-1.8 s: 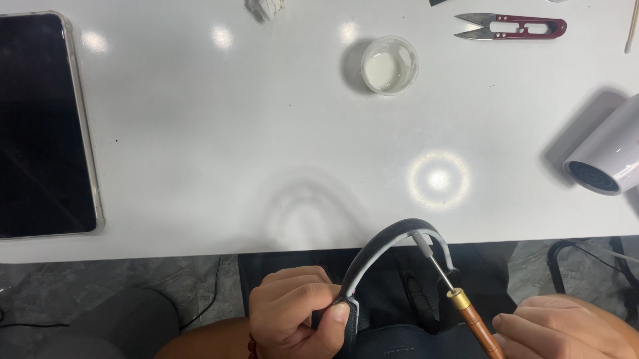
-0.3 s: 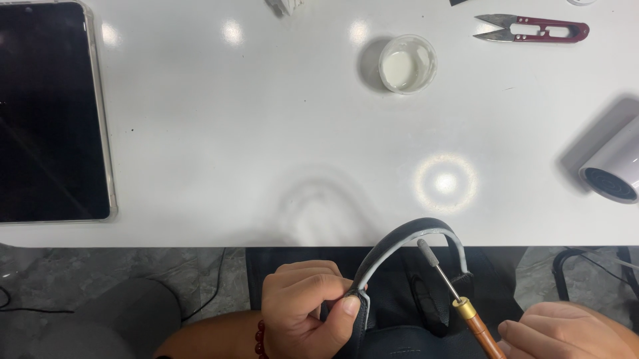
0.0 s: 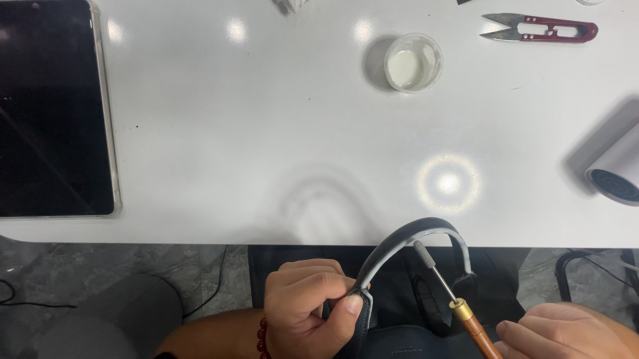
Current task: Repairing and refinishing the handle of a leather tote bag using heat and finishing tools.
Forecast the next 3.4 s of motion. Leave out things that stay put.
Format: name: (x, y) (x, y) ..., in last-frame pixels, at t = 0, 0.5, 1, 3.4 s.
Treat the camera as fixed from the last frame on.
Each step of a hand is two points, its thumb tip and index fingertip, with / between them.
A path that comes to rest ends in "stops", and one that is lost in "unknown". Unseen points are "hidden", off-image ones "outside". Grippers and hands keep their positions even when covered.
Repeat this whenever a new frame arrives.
wooden-handled edge paint roller: (462, 310) (453, 312) (452, 311) (551, 117)
left hand: (358, 293)/(354, 302) (359, 294)/(355, 303) (359, 292)/(355, 304) (357, 272)/(358, 280)
right hand: (507, 353)/(506, 341) (505, 344)/(500, 334) (502, 352)/(497, 339) (600, 156)/(610, 156)

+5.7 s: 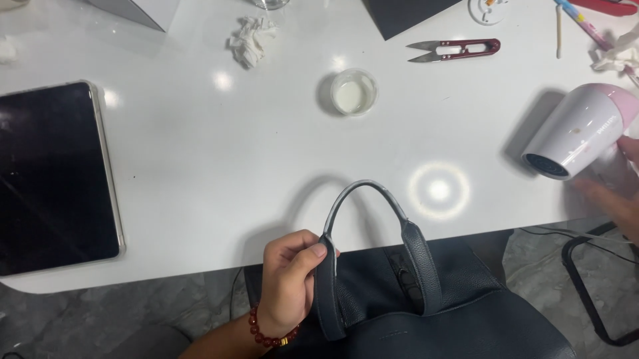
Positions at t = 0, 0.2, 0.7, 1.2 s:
pink and white hair dryer: (584, 128) (576, 123) (537, 123) (439, 120)
right hand: (576, 177)/(597, 150) (579, 170)/(574, 165) (548, 187)/(552, 181) (473, 162)/(479, 139)

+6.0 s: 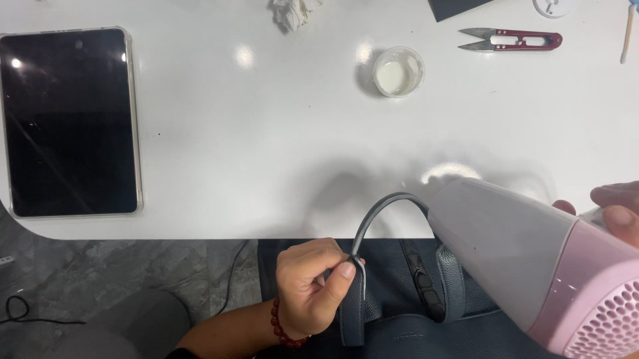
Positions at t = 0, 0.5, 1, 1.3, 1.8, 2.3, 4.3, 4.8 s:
pink and white hair dryer: hidden hidden hidden (441, 196) (440, 205) (447, 178) (464, 174) (475, 178)
left hand: (350, 260)/(354, 268) (340, 235)/(354, 251) (339, 235)/(352, 248) (340, 237)/(353, 249) (345, 236)/(357, 248) (347, 237)/(358, 246) (346, 239)/(357, 248) (345, 237)/(350, 248)

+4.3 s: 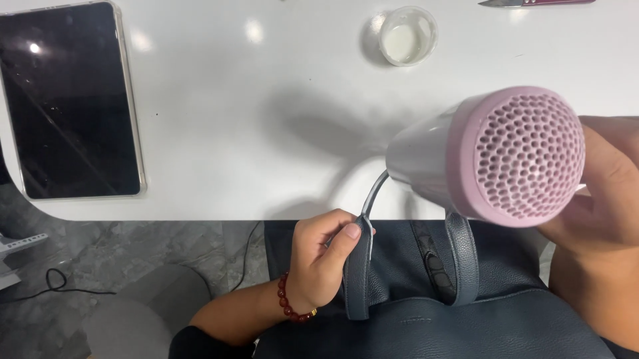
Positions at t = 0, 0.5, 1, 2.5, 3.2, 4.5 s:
pink and white hair dryer: (489, 158) (503, 161) (512, 164) (391, 158) (387, 155) (451, 131)
left hand: (357, 226)/(370, 236) (357, 225)/(362, 236) (297, 187)/(299, 192) (311, 127)/(378, 22) (316, 123)/(370, 28) (366, 174)/(395, 81)

